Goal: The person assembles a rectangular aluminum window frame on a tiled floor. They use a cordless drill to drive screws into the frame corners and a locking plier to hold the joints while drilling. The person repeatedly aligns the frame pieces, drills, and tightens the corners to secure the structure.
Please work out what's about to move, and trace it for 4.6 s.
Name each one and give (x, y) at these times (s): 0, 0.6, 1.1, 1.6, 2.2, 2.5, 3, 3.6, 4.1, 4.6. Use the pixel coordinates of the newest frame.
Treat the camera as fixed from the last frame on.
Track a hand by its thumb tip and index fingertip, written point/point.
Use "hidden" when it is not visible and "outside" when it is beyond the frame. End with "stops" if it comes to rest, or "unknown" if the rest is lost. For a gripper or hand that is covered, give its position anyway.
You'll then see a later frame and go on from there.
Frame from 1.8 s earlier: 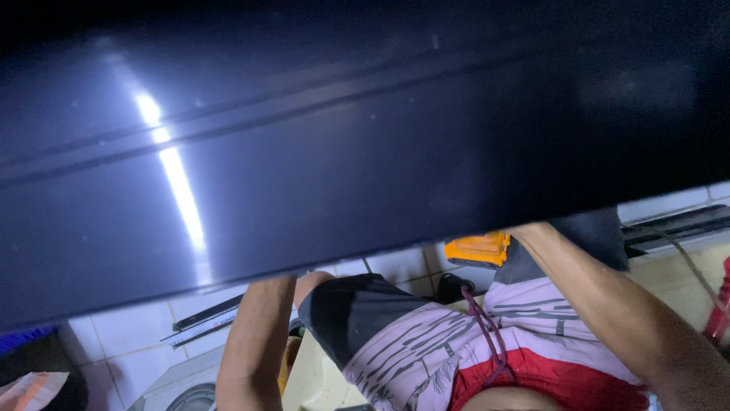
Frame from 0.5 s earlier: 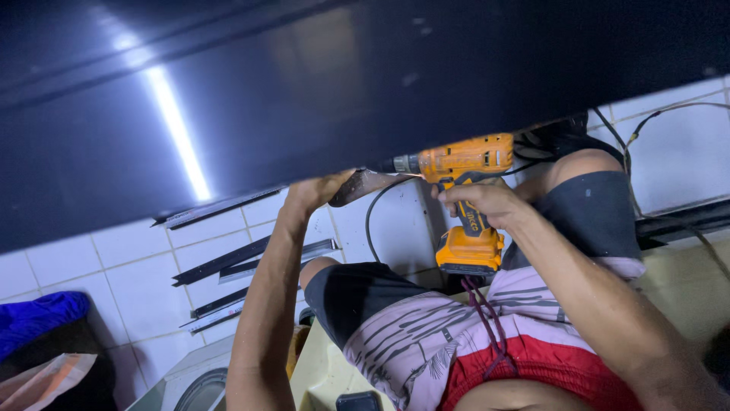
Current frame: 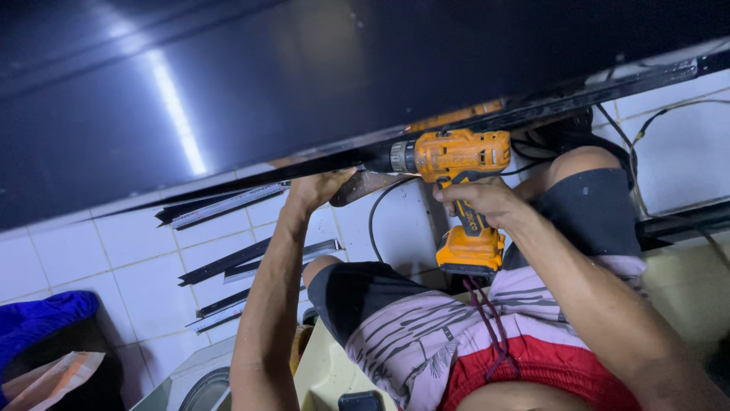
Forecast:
black aluminum window frame: (365, 74) (372, 58) (421, 34) outside (545, 2) (538, 24) (548, 13) outside (437, 12) (409, 30)
orange cordless drill: (460, 180) (457, 182) (512, 183) (447, 149) (371, 109) stops
left hand: (354, 169)/(349, 161) (354, 168)/(347, 157) (343, 171)/(347, 161) (342, 172)/(344, 160) (338, 171)/(328, 149) (335, 172)/(324, 154) (336, 175)/(325, 156) (349, 172)/(344, 149) (350, 170)/(351, 158) (355, 170)/(352, 159)
right hand: (437, 195)/(433, 186) (434, 195)/(433, 191) (499, 198)/(488, 170) (403, 78)/(394, 48) outside outside outside (369, 172)/(373, 142) (372, 152)/(373, 149) (364, 166)/(367, 143)

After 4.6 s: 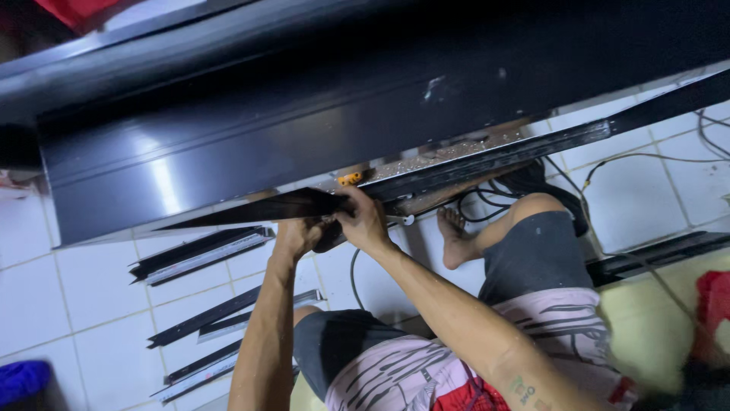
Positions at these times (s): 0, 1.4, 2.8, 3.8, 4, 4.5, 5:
black aluminum window frame: (376, 97) (423, 55) (446, 42) (456, 62) (464, 70) (474, 92) (492, 88)
hand riveter pliers with dark grips: hidden (435, 235) (392, 247) (388, 239) (385, 253) (384, 254) (392, 248)
left hand: (329, 217)/(327, 206) (336, 206)/(332, 195) (328, 212)/(318, 168) (337, 207)/(327, 194) (334, 208)/(327, 191) (340, 212)/(329, 195) (337, 212)/(329, 176)
right hand: (338, 213)/(341, 192) (436, 238)/(427, 216) (388, 244)/(386, 234) (390, 238)/(396, 243) (384, 237)/(370, 247) (380, 251)/(368, 257) (381, 250)/(374, 252)

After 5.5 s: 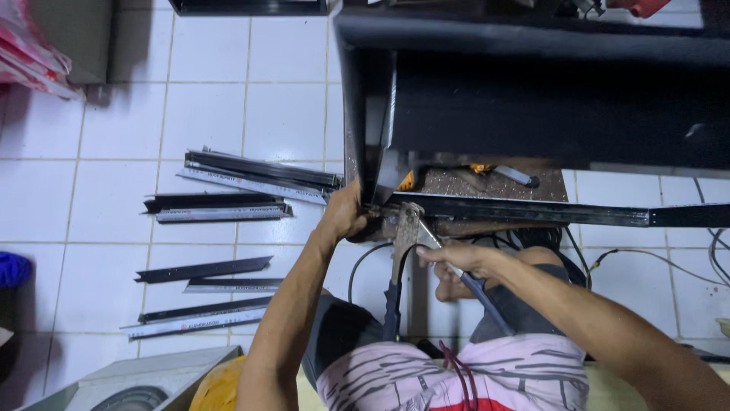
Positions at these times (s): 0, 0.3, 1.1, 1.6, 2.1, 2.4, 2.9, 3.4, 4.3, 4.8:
black aluminum window frame: (536, 103) (532, 112) (534, 104) (524, 84) (513, 70) (522, 84) (503, 88) (545, 72) (512, 210) (497, 208)
hand riveter pliers with dark grips: (416, 253) (409, 252) (409, 259) (410, 267) (431, 268) (429, 266) (413, 263) (536, 194) (528, 129) (528, 129)
left hand: (371, 214)/(372, 170) (363, 212)/(374, 173) (371, 212)/(372, 172) (403, 166)/(373, 149) (397, 158)/(373, 143) (387, 155)/(381, 153) (387, 158)/(380, 159) (395, 154)/(376, 148) (408, 43)/(384, 44) (409, 64)/(368, 39)
right hand: (419, 257)/(426, 276) (417, 245)/(391, 252) (402, 252)/(392, 258) (405, 237)/(393, 252) (491, 283)/(397, 275) (441, 274)/(392, 278) (399, 293)/(383, 284) (523, 259)/(517, 246) (416, 214)/(420, 193) (383, 209)/(391, 197)

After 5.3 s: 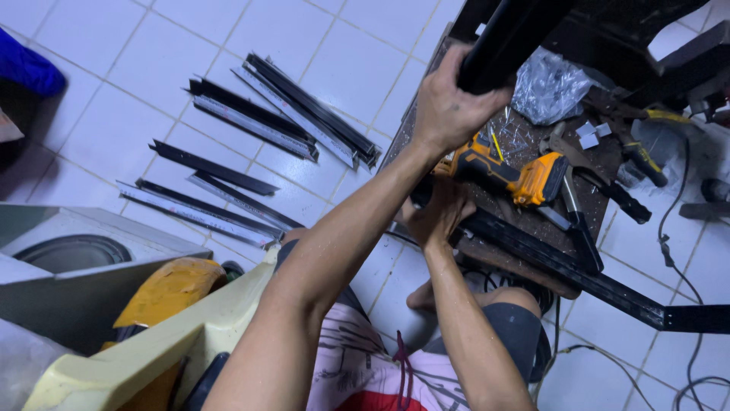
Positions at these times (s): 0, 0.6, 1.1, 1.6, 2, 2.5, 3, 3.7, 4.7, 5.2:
black aluminum window frame: (525, 251) (632, 32) (623, 89) (625, 105) (627, 98) (622, 127) (659, 86) (560, 128) (669, 70) (624, 160)
orange cordless drill: (496, 171) (496, 171) (496, 171) (496, 171) (496, 171) (496, 171) (496, 171) (496, 171) (496, 171) (478, 171)
left hand: (509, 92)/(483, 61) (483, 147)/(457, 117) (479, 167)/(453, 133) (476, 173)/(450, 139) (477, 164)/(453, 132) (477, 171)/(454, 142) (482, 156)/(454, 122) (489, 153)/(457, 123) (475, 162)/(456, 124) (461, 155)/(461, 152)
right hand: (404, 194)/(433, 176) (402, 200)/(420, 173) (407, 197)/(423, 169) (408, 194)/(422, 168) (408, 190)/(422, 166) (406, 191)/(421, 170) (408, 173)/(422, 159) (424, 202)/(438, 190) (463, 212)/(481, 185) (508, 171)/(502, 154)

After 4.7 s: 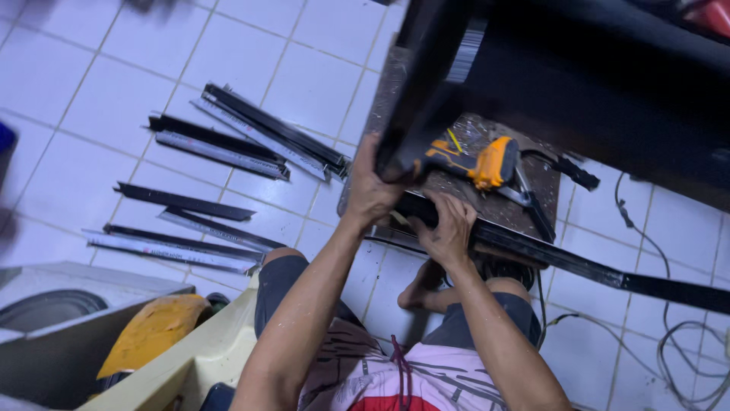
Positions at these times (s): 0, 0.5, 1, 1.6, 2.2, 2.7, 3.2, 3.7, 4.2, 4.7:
black aluminum window frame: (570, 86) (546, 165) (534, 167) (552, 115) (539, 132) (563, 99) (559, 100) (554, 97) (555, 96) (566, 89)
orange cordless drill: (462, 163) (413, 178) (514, 254) (450, 268) (448, 264) stops
left hand: (413, 175)/(392, 142) (401, 169)/(401, 166) (403, 174)/(401, 177) (413, 164)/(401, 167) (410, 165)/(404, 169) (411, 157)/(402, 142) (411, 159)/(400, 145) (411, 157)/(397, 148) stops
right hand: (415, 219)/(428, 194) (458, 177)/(452, 161) (505, 239)/(513, 219) (441, 273)/(436, 263) (440, 270)/(435, 253) (433, 270)/(430, 261) stops

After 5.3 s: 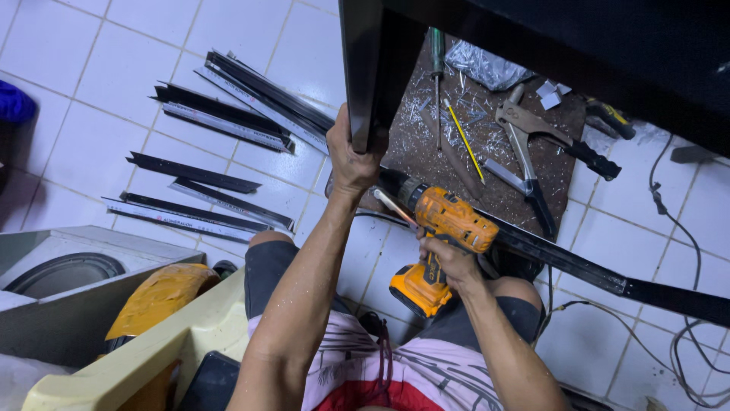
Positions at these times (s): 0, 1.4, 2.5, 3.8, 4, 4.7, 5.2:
black aluminum window frame: (559, 40) (605, 35) (599, 96) (597, 35) (598, 37) (602, 41) (602, 60)
orange cordless drill: (441, 236) (447, 250) (452, 134) stops
right hand: (422, 244)/(420, 238) (429, 253)/(423, 246) (498, 77)/(514, 40) (385, 174)/(393, 162) (384, 171)/(402, 160) (382, 167)/(401, 162) (383, 169)/(405, 167)

